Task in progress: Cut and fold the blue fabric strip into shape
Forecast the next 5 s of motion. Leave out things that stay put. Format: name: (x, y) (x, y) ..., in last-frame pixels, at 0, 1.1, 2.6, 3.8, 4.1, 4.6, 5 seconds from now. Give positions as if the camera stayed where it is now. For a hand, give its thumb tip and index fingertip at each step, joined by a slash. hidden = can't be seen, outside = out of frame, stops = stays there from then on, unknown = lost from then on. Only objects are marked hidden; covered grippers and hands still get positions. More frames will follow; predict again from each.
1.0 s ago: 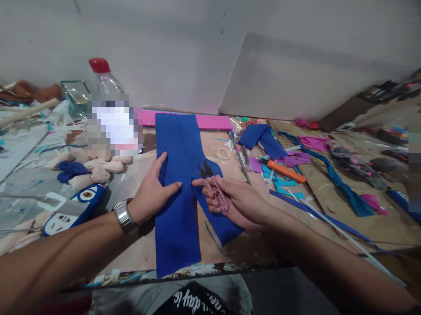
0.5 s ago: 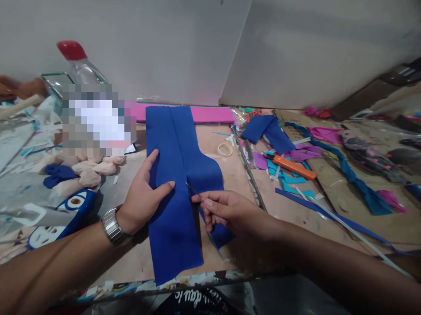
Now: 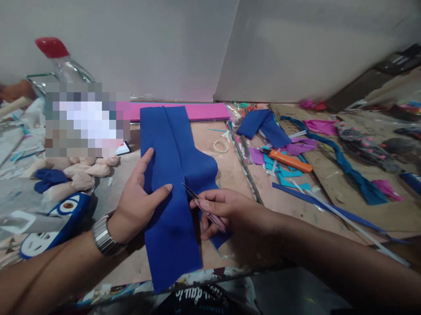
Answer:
blue fabric strip: (171, 191) (173, 197) (176, 197) (177, 198) (179, 199) stops
left hand: (171, 181)/(153, 148) (178, 191)/(157, 153) (179, 192)/(157, 156) (180, 184)/(169, 162) (183, 188)/(173, 164) stops
right hand: (195, 202)/(191, 209) (194, 197)/(196, 209) (192, 199)/(198, 208) (193, 196)/(199, 207) stops

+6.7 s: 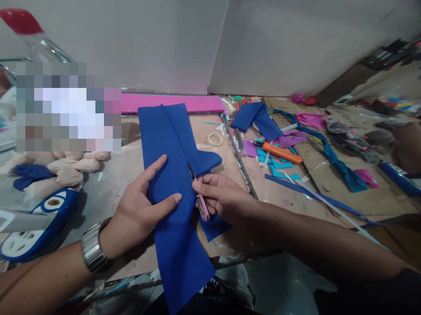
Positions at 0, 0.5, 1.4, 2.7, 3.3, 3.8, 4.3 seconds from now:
blue fabric strip: (174, 198) (173, 200) (176, 204) (176, 207) (177, 208) (174, 208) (170, 212)
pink-handled thread snips: (199, 191) (198, 195) (199, 194) (199, 194) (199, 191) (197, 189) (190, 190)
left hand: (182, 191)/(165, 157) (164, 164)/(155, 145) (175, 177)/(161, 150) (174, 181)/(161, 150) (178, 185)/(163, 152) (168, 173)/(157, 145) (160, 165)/(149, 140)
right hand: (190, 181)/(196, 193) (190, 185)/(193, 193) (190, 186)/(196, 199) (190, 186)/(191, 194) (191, 182)/(188, 189) (189, 183)/(192, 185) (182, 183)/(196, 185)

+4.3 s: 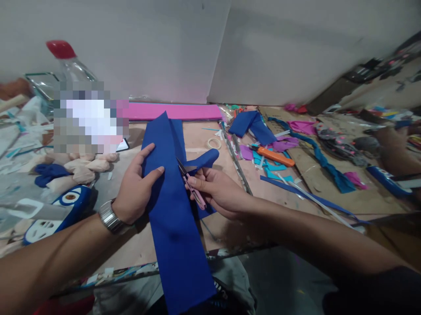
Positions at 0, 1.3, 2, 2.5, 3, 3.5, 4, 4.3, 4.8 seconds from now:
pink-handled thread snips: (192, 186) (189, 184) (187, 183) (185, 187) (186, 189) (186, 189) (186, 192) stops
left hand: (165, 165)/(155, 143) (163, 164)/(146, 139) (163, 167)/(151, 141) (163, 167)/(152, 141) (171, 172)/(153, 141) stops
right hand: (186, 178)/(197, 182) (181, 181)/(189, 176) (179, 177)/(187, 181) (178, 181)/(185, 190) (179, 180)/(185, 188) (180, 181)/(185, 190) (178, 184)/(186, 195) (176, 185)/(186, 196) (177, 183)/(186, 193)

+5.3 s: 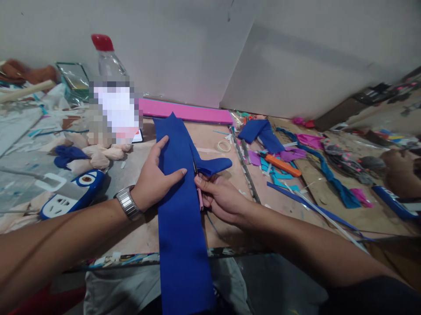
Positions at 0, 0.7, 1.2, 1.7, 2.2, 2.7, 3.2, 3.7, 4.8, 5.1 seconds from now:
left hand: (186, 169)/(169, 136) (187, 169)/(175, 139) (188, 170)/(178, 141) (187, 171)/(178, 141) (188, 171)/(178, 141) (183, 159)/(175, 139) (187, 167)/(180, 145) (187, 167)/(180, 145) (186, 166)/(177, 143) (185, 166)/(177, 142)
right hand: (192, 178)/(198, 186) (197, 173)/(201, 183) (197, 174)/(200, 182) (197, 175)/(201, 182) (196, 176)/(198, 179) (196, 177)/(199, 183) (200, 170)/(203, 188) (199, 171)/(201, 187) (197, 173)/(199, 184) (197, 174)/(199, 184)

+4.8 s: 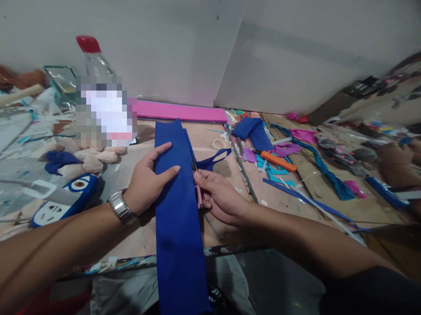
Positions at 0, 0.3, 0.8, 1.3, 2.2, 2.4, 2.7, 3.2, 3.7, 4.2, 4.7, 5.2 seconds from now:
left hand: (180, 165)/(171, 143) (180, 166)/(171, 142) (183, 171)/(177, 145) (183, 171)/(178, 146) (178, 163)/(170, 136) (179, 167)/(173, 137) (181, 171)/(180, 143) (182, 171)/(179, 142) (180, 169)/(178, 142) (181, 169)/(178, 142) (182, 173)/(180, 144) (183, 173)/(181, 143)

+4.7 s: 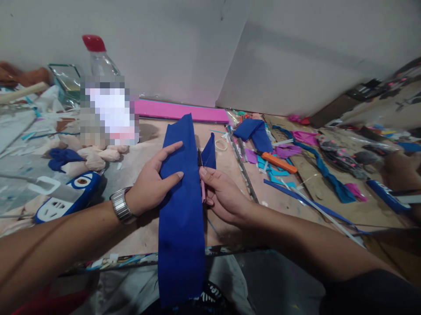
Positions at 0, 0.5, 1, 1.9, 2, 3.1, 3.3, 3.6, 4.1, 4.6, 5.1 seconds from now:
left hand: (184, 172)/(183, 143) (184, 173)/(184, 143) (182, 162)/(179, 143) (181, 164)/(177, 140) (182, 164)/(178, 141) (184, 168)/(180, 143) (184, 167)/(179, 143) (183, 167)/(179, 143) (184, 167)/(179, 143) (184, 167)/(180, 143) (187, 170)/(183, 145)

